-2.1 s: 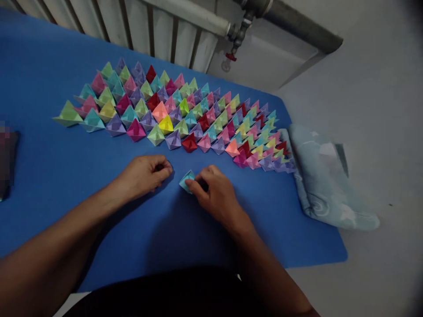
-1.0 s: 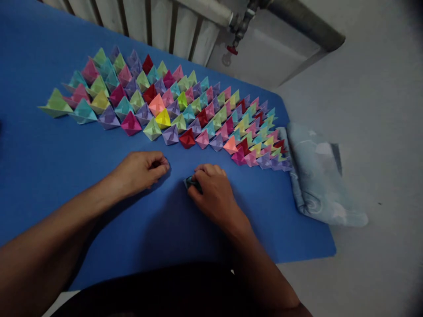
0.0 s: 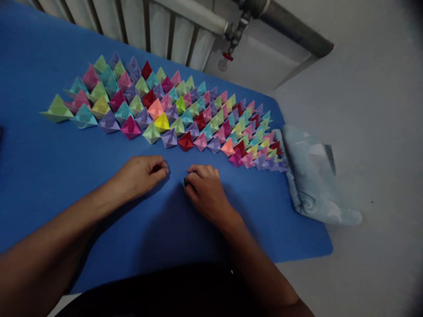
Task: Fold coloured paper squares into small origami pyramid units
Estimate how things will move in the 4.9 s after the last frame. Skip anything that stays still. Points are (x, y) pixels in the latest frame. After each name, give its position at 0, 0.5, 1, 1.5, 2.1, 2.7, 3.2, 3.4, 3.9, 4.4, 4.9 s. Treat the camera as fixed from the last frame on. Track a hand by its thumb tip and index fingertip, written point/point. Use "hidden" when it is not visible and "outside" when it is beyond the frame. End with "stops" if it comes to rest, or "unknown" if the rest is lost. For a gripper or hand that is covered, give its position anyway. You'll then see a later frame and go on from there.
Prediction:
light blue origami pyramid: (185, 183) (191, 186) (189, 184) (185, 193) (185, 187) (182, 187) (180, 186) (181, 186) (186, 190) (185, 191) (226, 160)
left hand: (168, 172)/(166, 176) (169, 173)/(166, 175) (170, 173)/(166, 176) (176, 179)/(173, 180) (177, 184)/(175, 184) (178, 197)/(176, 201) (175, 191)/(172, 194) (178, 190)/(171, 195) (180, 187)/(168, 189) stops
right hand: (187, 183)/(184, 185) (205, 182)/(200, 184) (190, 184)/(191, 188) (196, 186)/(188, 179) (191, 183)/(192, 184) (185, 187)/(183, 189) (182, 186)/(180, 187) (182, 186)/(181, 187) (209, 181)/(205, 184) (195, 197)/(188, 195) (231, 167)/(226, 168)

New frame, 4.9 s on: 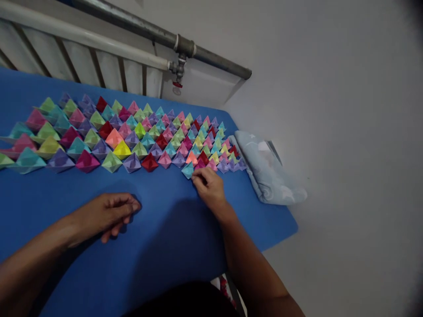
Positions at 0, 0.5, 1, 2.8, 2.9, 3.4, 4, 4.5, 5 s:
light blue paper square: hidden hidden hidden hidden hidden hidden outside (97, 254) (125, 249)
right hand: (194, 176)/(191, 178) (194, 174)/(189, 173) (188, 189)/(185, 193) (162, 202)/(160, 206) (159, 201)/(158, 205) (156, 203)/(157, 205) (154, 208)/(156, 211) (141, 261)/(124, 265) (157, 255)/(153, 237)

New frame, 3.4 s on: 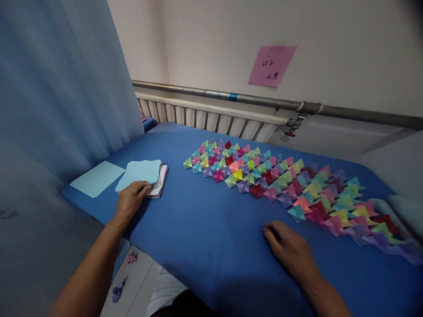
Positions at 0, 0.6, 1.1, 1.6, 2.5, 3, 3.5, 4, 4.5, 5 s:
light blue paper square: (140, 174) (188, 199) (227, 235) (240, 246) (238, 244) (244, 243) (243, 247) (240, 244) stops
left hand: (150, 185)/(150, 186) (196, 216)/(195, 222) (234, 278)/(237, 266) (216, 247)/(219, 236) (240, 265)/(244, 263) (239, 269)/(244, 261) (243, 271)/(247, 268) (242, 270)/(245, 269) (243, 267)/(243, 261) (244, 267)/(245, 262)
right hand: (266, 227)/(264, 230) (265, 230)/(263, 234) (251, 266)/(238, 257) (265, 273)/(262, 254) (256, 251)/(253, 230) (259, 255)/(255, 238) (271, 273)/(260, 258) (264, 278)/(254, 261) (265, 272)/(257, 264) (269, 272)/(259, 264)

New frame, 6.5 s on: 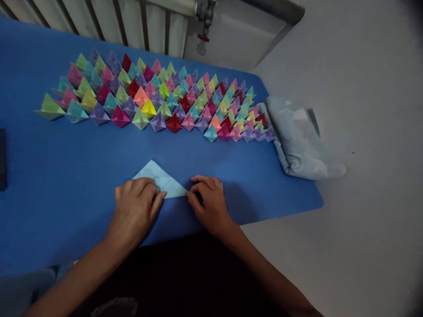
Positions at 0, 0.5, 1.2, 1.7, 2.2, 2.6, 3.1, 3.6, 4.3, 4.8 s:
light blue paper square: (161, 181) (160, 181) (158, 182) (164, 188) (168, 218) (170, 210) (172, 205) (172, 203) stops
left hand: (164, 191)/(158, 194) (164, 190)/(156, 193) (141, 210)/(164, 196) (162, 207)/(160, 198) (155, 224)/(153, 232) (154, 206)/(162, 204) (161, 221)/(167, 212) (160, 219)/(166, 217) (162, 217)/(165, 217) (161, 217)/(168, 214)
right hand: (189, 191)/(190, 196) (189, 191)/(190, 196) (190, 191)/(186, 187) (185, 202)/(182, 196) (172, 224)/(167, 186) (166, 195)/(157, 182) (191, 202)/(181, 191) (196, 214)/(184, 207) (196, 207)/(190, 203) (195, 207)/(187, 205)

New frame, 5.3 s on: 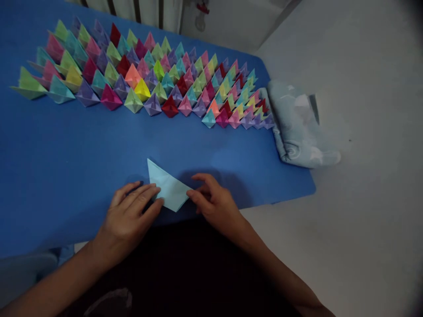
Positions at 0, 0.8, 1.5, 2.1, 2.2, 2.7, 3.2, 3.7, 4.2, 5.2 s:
light blue paper square: (168, 188) (169, 190) (168, 189) (166, 185) (166, 185) (166, 182) (166, 182) (166, 181) (165, 177) (162, 180)
left hand: (152, 204)/(162, 202) (161, 207)/(169, 197) (154, 205)/(167, 200) (157, 204)/(165, 200) (158, 203)/(164, 199) (160, 196)/(159, 197) (160, 193)/(157, 198) (159, 192)/(156, 197) (155, 201)/(181, 194) (148, 208)/(172, 195)
right hand: (189, 191)/(188, 178) (186, 193)/(186, 183) (191, 202)/(179, 195) (191, 197)/(183, 194) (190, 196)/(184, 194) (192, 192)/(190, 194) (192, 189)/(192, 194) (191, 188)/(193, 193) (191, 188)/(195, 193) (184, 188)/(179, 190)

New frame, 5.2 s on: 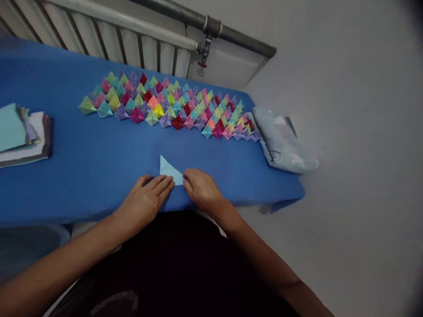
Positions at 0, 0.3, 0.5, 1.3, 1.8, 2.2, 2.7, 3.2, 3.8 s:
light blue paper square: (170, 172) (169, 174) (168, 174) (173, 182) (174, 193) (181, 213) (175, 207) (171, 213) (171, 219)
left hand: (157, 193)/(177, 185) (147, 195)/(165, 186) (148, 193)/(162, 183) (162, 188)/(157, 188) (161, 195)/(159, 197) (169, 205)/(164, 209) (171, 188)/(169, 196) (168, 196)/(160, 200) (172, 201)/(162, 207)
right hand: (187, 179)/(182, 182) (181, 177)/(179, 174) (178, 179)/(175, 171) (180, 185)/(186, 185) (184, 177)/(187, 170) (178, 205)/(174, 189) (178, 198)/(168, 198) (175, 201)/(164, 201) (170, 205)/(171, 194)

